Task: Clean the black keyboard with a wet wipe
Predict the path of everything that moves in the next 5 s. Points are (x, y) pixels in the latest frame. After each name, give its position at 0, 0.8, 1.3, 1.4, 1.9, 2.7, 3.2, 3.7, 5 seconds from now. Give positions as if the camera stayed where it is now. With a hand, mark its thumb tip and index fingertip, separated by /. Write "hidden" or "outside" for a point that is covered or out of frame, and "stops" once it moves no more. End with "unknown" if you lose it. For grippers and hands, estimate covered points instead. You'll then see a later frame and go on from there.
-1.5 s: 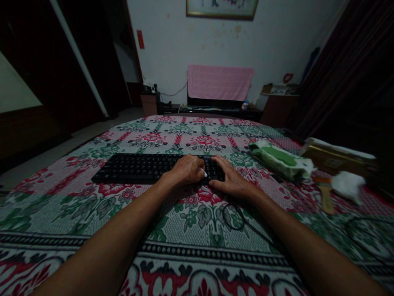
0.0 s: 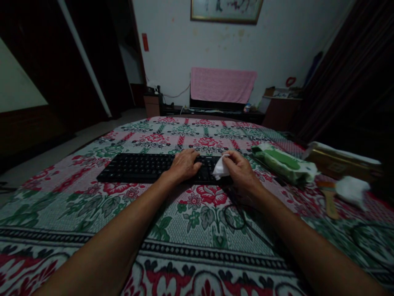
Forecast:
small white wet wipe: (220, 168) (219, 165) (215, 166) (215, 167) (211, 168) (212, 171) (212, 168) (214, 170) (217, 171)
left hand: (202, 164)/(201, 156) (203, 185)/(202, 158) stops
right hand: (224, 158)/(222, 157) (223, 168)/(216, 163) (212, 167)/(209, 166) (212, 168)/(209, 169) (215, 168)/(211, 167) stops

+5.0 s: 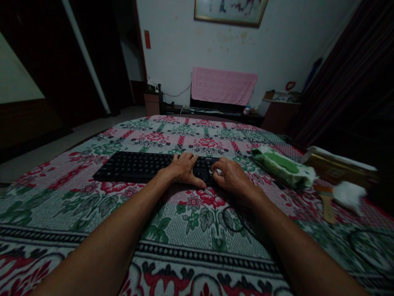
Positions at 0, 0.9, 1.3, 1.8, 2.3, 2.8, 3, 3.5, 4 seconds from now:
right hand: (215, 171)/(212, 169) (214, 171)/(210, 170) (212, 171)/(207, 170) (219, 171)/(213, 169) (224, 171)/(217, 170) (223, 171)/(217, 169) (224, 170)/(218, 168) stops

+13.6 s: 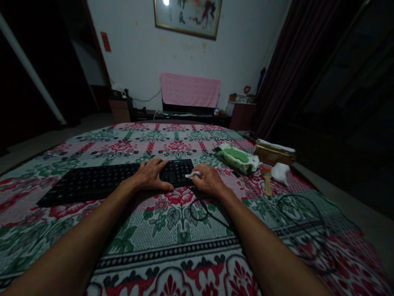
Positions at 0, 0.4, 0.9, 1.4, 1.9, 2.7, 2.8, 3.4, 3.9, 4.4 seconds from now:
small white wet wipe: (192, 175) (193, 174) (193, 176) (193, 175) (195, 175) (185, 179) (185, 178) (184, 180) stops
right hand: (196, 176)/(193, 176) (197, 176)/(194, 176) (196, 176)/(194, 176) (196, 176)/(195, 176) (198, 176)/(196, 176) (191, 180)/(188, 179) (191, 181)/(187, 179) (189, 182)/(185, 179) (185, 183)/(182, 180) (186, 183)/(182, 180)

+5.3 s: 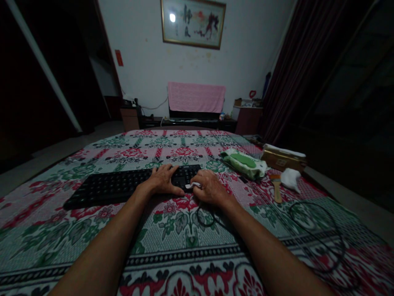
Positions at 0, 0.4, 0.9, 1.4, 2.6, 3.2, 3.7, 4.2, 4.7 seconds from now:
small white wet wipe: (192, 185) (197, 181) (195, 185) (198, 183) (201, 179) (203, 179) (204, 180) (205, 179) (204, 175)
right hand: (196, 187)/(193, 185) (200, 183)/(197, 182) (198, 186)/(195, 185) (202, 184)/(199, 184) (204, 181)/(201, 181) (205, 180)/(203, 182) (206, 180)/(204, 182) (207, 181)/(205, 183) (207, 176)/(204, 176)

